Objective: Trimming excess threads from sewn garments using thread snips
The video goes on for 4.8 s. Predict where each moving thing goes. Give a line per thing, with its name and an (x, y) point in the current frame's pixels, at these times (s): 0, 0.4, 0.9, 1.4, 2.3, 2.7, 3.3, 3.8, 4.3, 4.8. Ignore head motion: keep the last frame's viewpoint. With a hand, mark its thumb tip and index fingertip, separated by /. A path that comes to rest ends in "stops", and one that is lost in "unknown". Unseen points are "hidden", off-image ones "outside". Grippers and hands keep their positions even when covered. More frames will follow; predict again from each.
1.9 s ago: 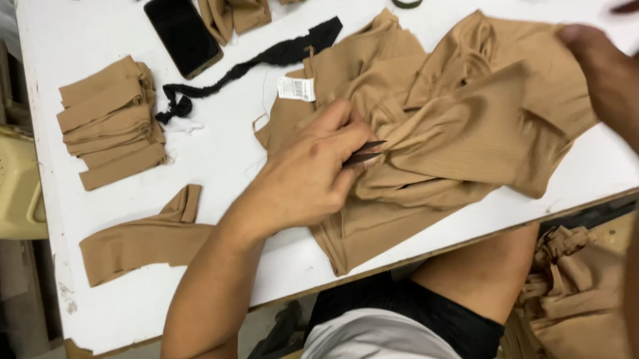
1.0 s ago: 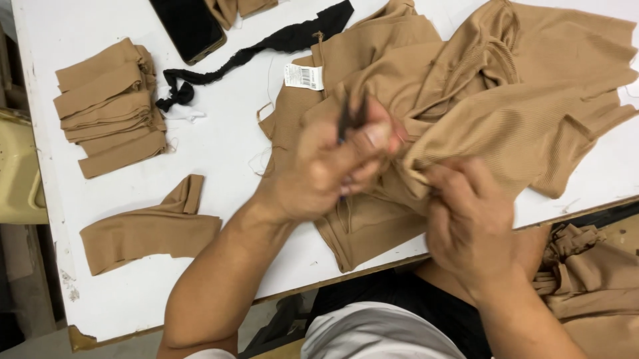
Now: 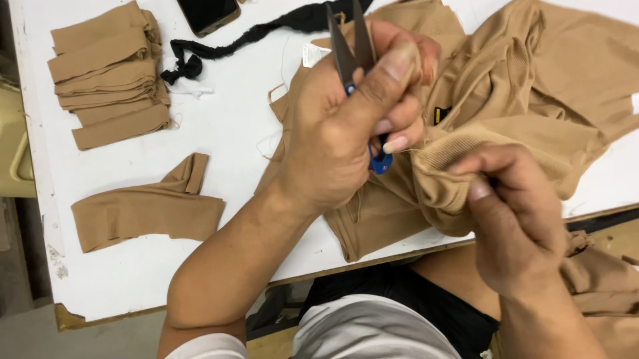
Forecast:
blue-handled thread snips: (358, 88) (354, 85) (372, 120) (388, 142) (316, 69) (359, 85) (359, 92) (380, 140) (380, 133) (370, 120)
tan ribbed garment: (509, 125) (503, 122) (521, 125) (530, 118) (506, 120) (505, 111) (502, 93) (500, 102) (495, 111) (514, 110)
left hand: (403, 60)/(413, 78) (402, 65)/(410, 80) (364, 109)/(394, 97) (449, 164)/(402, 175) outside/(338, 46) (395, 82)/(405, 101) (364, 99)/(374, 111) (399, 146)/(357, 157) (385, 144)/(366, 154) (408, 131)/(391, 150)
right hand: (477, 189)/(463, 171) (448, 189)/(468, 178) (511, 192)/(521, 165) (487, 193)/(502, 180) (491, 176)/(491, 159) unknown

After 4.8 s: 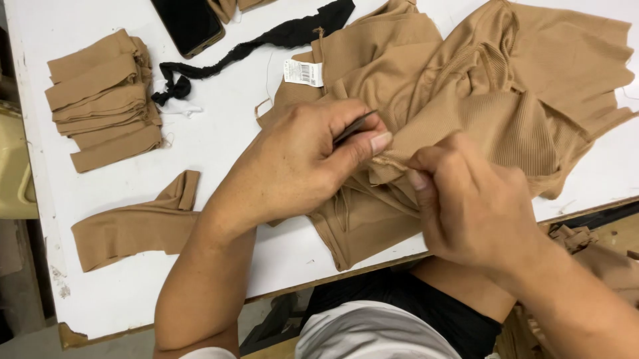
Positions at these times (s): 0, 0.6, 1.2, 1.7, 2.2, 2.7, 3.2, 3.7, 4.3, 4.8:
blue-handled thread snips: (349, 131) (316, 109) (310, 101) (260, 89) (299, 99) (363, 163) (304, 94) (386, 152) (376, 162) (377, 166)
tan ribbed garment: (489, 115) (493, 109) (486, 112) (494, 124) (490, 115) (491, 115) (488, 121) (492, 127) (490, 129) (485, 133)
left hand: (386, 140)/(372, 158) (354, 112)/(333, 143) (339, 67)/(328, 95) (281, 49)/(276, 70) (356, 92)/(356, 121) (401, 169)/(367, 187) (355, 94)/(310, 115) (400, 190)/(374, 164) (391, 191)/(365, 168) (370, 179)/(365, 176)
right hand: (423, 170)/(424, 165) (477, 152)/(479, 158) (468, 150)/(476, 162) (540, 154)/(543, 162) (401, 176)/(416, 164) (467, 176)/(494, 177) (506, 171)/(545, 149) (476, 173)/(469, 161) (457, 187)/(460, 165) (558, 166)/(562, 167)

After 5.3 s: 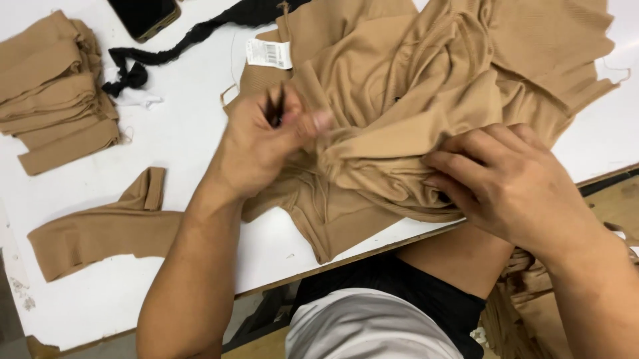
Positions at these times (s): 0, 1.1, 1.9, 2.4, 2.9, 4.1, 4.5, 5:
blue-handled thread snips: (275, 113) (237, 113) (230, 115) (179, 88) (158, 90) (136, 89) (140, 104) (308, 145)
tan ribbed garment: (454, 110) (438, 104) (453, 108) (448, 115) (444, 116) (435, 121) (423, 105) (443, 86)
left hand: (329, 122)/(286, 132) (296, 112)/(249, 131) (292, 103)/(242, 128) (236, 70)/(194, 98) (209, 60)/(169, 98) (180, 51)/(149, 90) (167, 52)/(156, 101) (328, 151)/(310, 159)
right hand: (433, 171)/(434, 155) (363, 160)/(362, 166) (456, 176)/(475, 172) (493, 167)/(496, 152) (460, 184)/(478, 168) (533, 168)/(523, 162) (353, 200)/(368, 154) (426, 143)/(439, 146)

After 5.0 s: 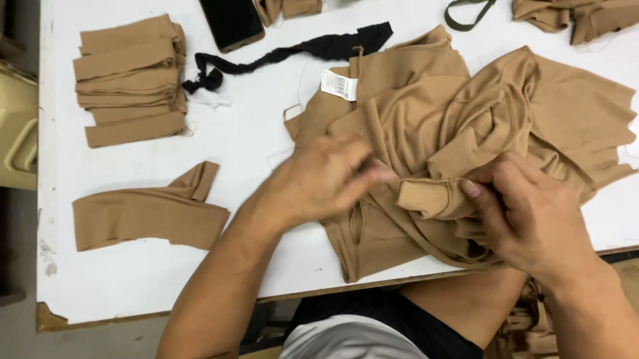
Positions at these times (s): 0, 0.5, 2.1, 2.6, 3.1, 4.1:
blue-handled thread snips: (361, 168) (336, 179) (255, 111) (108, 101) (87, 184) (408, 293)
tan ribbed garment: (494, 140) (500, 156) (475, 157) (471, 166) (492, 172) (493, 214)
left hand: (382, 176)/(359, 180) (359, 184)/(324, 188) (297, 124)/(265, 132) (150, 79)/(121, 107) (46, 132)/(56, 156) (406, 356)/(416, 303)
right hand: (468, 185)/(479, 190) (523, 190)/(532, 211) (500, 224)/(505, 230) (531, 238)/(527, 248) (574, 239)/(582, 241) (401, 314)/(407, 308)

